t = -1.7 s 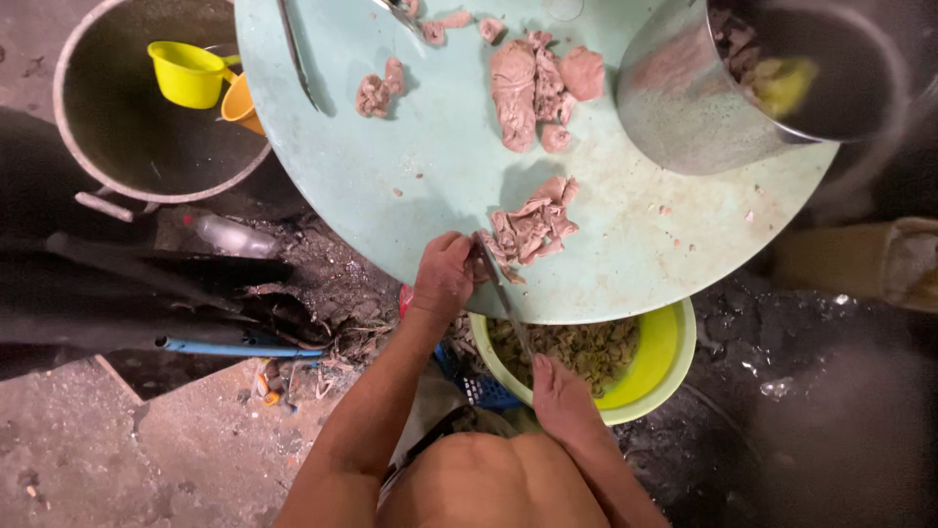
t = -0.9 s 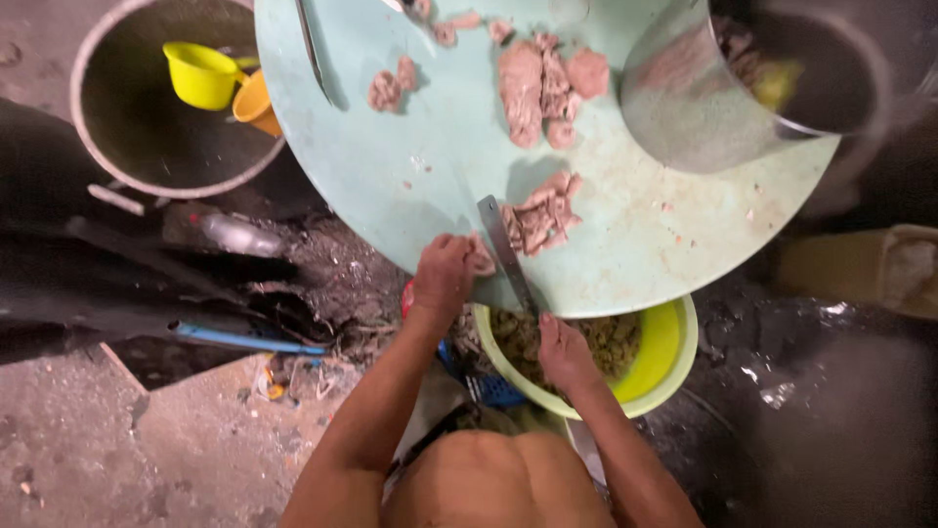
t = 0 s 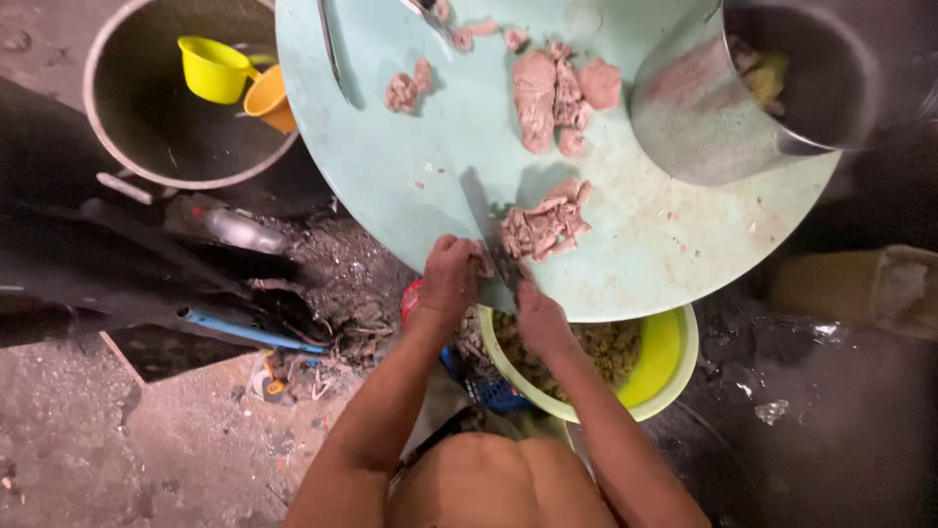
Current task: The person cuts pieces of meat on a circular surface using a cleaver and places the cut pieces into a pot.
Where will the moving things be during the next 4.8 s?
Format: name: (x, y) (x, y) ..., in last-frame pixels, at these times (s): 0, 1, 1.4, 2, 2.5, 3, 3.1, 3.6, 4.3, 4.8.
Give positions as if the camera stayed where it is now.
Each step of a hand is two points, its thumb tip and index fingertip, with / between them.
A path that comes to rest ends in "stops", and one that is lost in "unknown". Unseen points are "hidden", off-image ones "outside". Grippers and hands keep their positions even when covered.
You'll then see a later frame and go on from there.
cleaver with black handle: (497, 252) (507, 291) (599, 333) (595, 334) (595, 343) (596, 339) (589, 337) (560, 317) (560, 310) (555, 297)
small piece of cooked meat: (482, 263) (511, 242) (529, 244) hidden hidden hidden hidden hidden hidden hidden
ragged piece of cooked meat: (554, 224) (554, 224) (554, 224) (554, 224) (554, 224) (554, 224) (532, 248) (525, 251) stops
left hand: (475, 256)/(476, 251) (470, 246)/(469, 235) (526, 249)/(526, 236) (462, 350)/(470, 327) (535, 287)/(533, 267) (532, 258)/(538, 244) (512, 265)/(519, 253) (521, 269)/(527, 254) (515, 272)/(529, 253) (497, 266)/(516, 257)
right hand: (525, 297)/(523, 296) (544, 340)/(540, 344) (622, 378)/(598, 420) (622, 367)/(599, 408) (620, 376)/(591, 416) (618, 376)/(592, 413) (614, 379)/(590, 418) (581, 372)/(572, 391) (593, 351)/(594, 367) (591, 343)/(587, 346)

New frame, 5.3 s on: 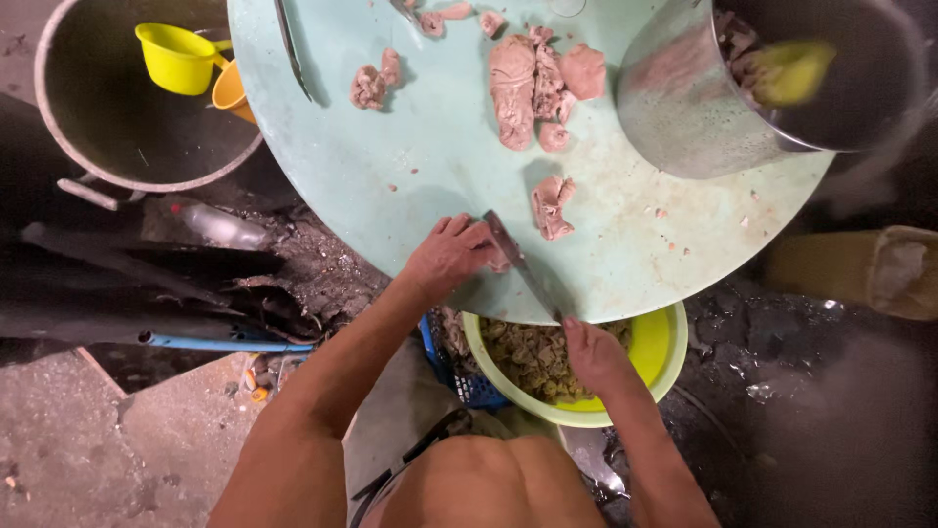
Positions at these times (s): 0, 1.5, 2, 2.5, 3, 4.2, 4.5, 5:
cleaver with black handle: (532, 283) (516, 273) (513, 292) (502, 265) (509, 286) (496, 294) (474, 252) (491, 277)
ragged piece of cooked meat: (494, 255) (476, 249) (485, 238) (478, 245) (474, 243) (473, 239) (466, 237) (464, 238)
left hand: (472, 258)/(495, 255) (457, 263)/(471, 251) (460, 258)/(474, 247) (455, 255)/(467, 235) (450, 251)/(460, 235) (448, 247)/(451, 237) (448, 250)/(450, 240) (442, 246)/(444, 235)
right hand: (568, 316)/(567, 324) (545, 319)/(540, 332) (547, 329)/(548, 340) (530, 302)/(529, 304) (543, 338)/(535, 361) (532, 341)/(529, 340) (507, 290)/(506, 297) (525, 324)/(523, 332)

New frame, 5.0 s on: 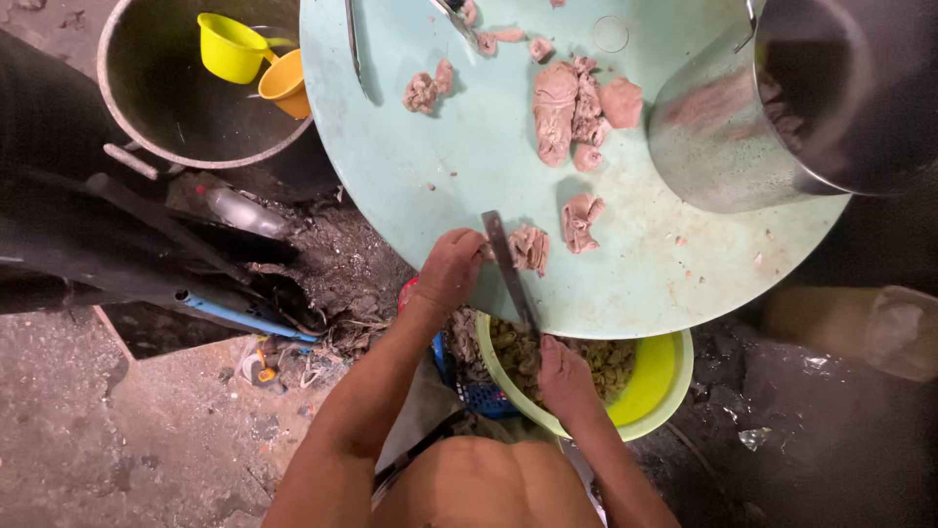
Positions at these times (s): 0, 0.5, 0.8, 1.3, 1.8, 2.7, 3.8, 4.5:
cleaver with black handle: (517, 290) (493, 258) (525, 265) (497, 300) (554, 321) (585, 338) (597, 357) (542, 299)
ragged piece of cooked meat: (498, 249) (488, 242) (483, 247) (518, 244) (521, 248) hidden hidden hidden
folded piece of cooked meat: (580, 223) (580, 223) (580, 223) (580, 223) (580, 223) (580, 223) (569, 239) (516, 232)
left hand: (478, 254)/(481, 244) (476, 257)/(481, 247) (476, 263)/(477, 245) (463, 269)/(462, 261) (509, 252)/(500, 218) (461, 348)/(468, 334) (558, 252)/(568, 240) (512, 257)/(518, 227)
right hand: (547, 339)/(542, 348) (524, 300)/(523, 306) (544, 327)/(546, 315) (526, 336)/(522, 343) (560, 392)/(567, 376) (608, 381)/(590, 420) (619, 405)/(591, 447) (562, 350)/(551, 364)

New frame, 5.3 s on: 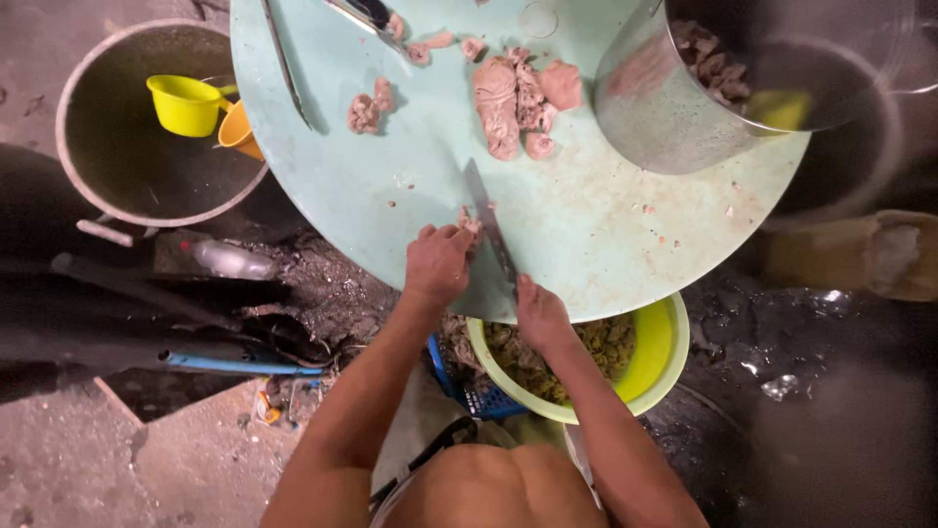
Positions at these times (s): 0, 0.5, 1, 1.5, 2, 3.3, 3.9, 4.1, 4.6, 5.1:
cleaver with black handle: (498, 243) (512, 280) (502, 269) (480, 241) (491, 280) (481, 236) (479, 260) (481, 252) (480, 277) (570, 306)
folded piece of cooked meat: (467, 227) (483, 225) (470, 236) (469, 232) (469, 241) (464, 249) (462, 251) (460, 251) (484, 222) (503, 227)
left hand: (460, 257)/(471, 239) (459, 254)/(478, 243) (460, 248)/(469, 245) (455, 253)/(463, 242) (463, 249)/(464, 241) (461, 259)/(462, 249) (459, 257)/(458, 250) (451, 257)/(456, 251) (454, 258)/(453, 254) (501, 234)/(487, 197)
right hand: (523, 276)/(520, 291) (533, 309)/(533, 318) (537, 317)/(532, 327) (514, 286)/(510, 294) (520, 320)/(516, 324) (512, 280)/(510, 297) (510, 304)/(509, 316) (513, 295)/(510, 304) (510, 323)/(510, 315) (579, 362)/(577, 374)

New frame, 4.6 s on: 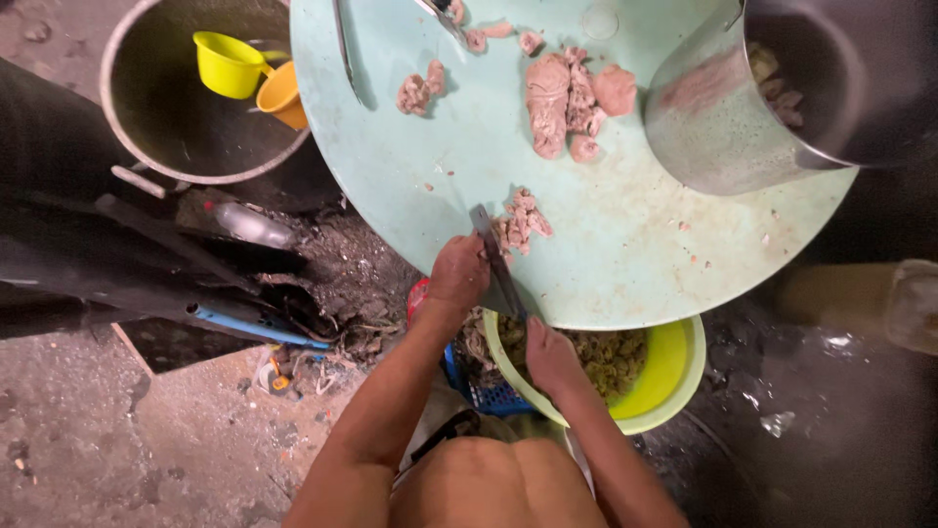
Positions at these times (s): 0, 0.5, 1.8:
cleaver with black handle: (504, 279) (590, 317) (592, 322)
folded piece of cooked meat: (516, 224) (535, 231) hidden
left hand: (482, 257)/(482, 253) (533, 238)/(523, 200) (829, 78)/(846, 44)
right hand: (530, 327)/(530, 319) (595, 373)/(590, 385) (600, 374)/(593, 377)

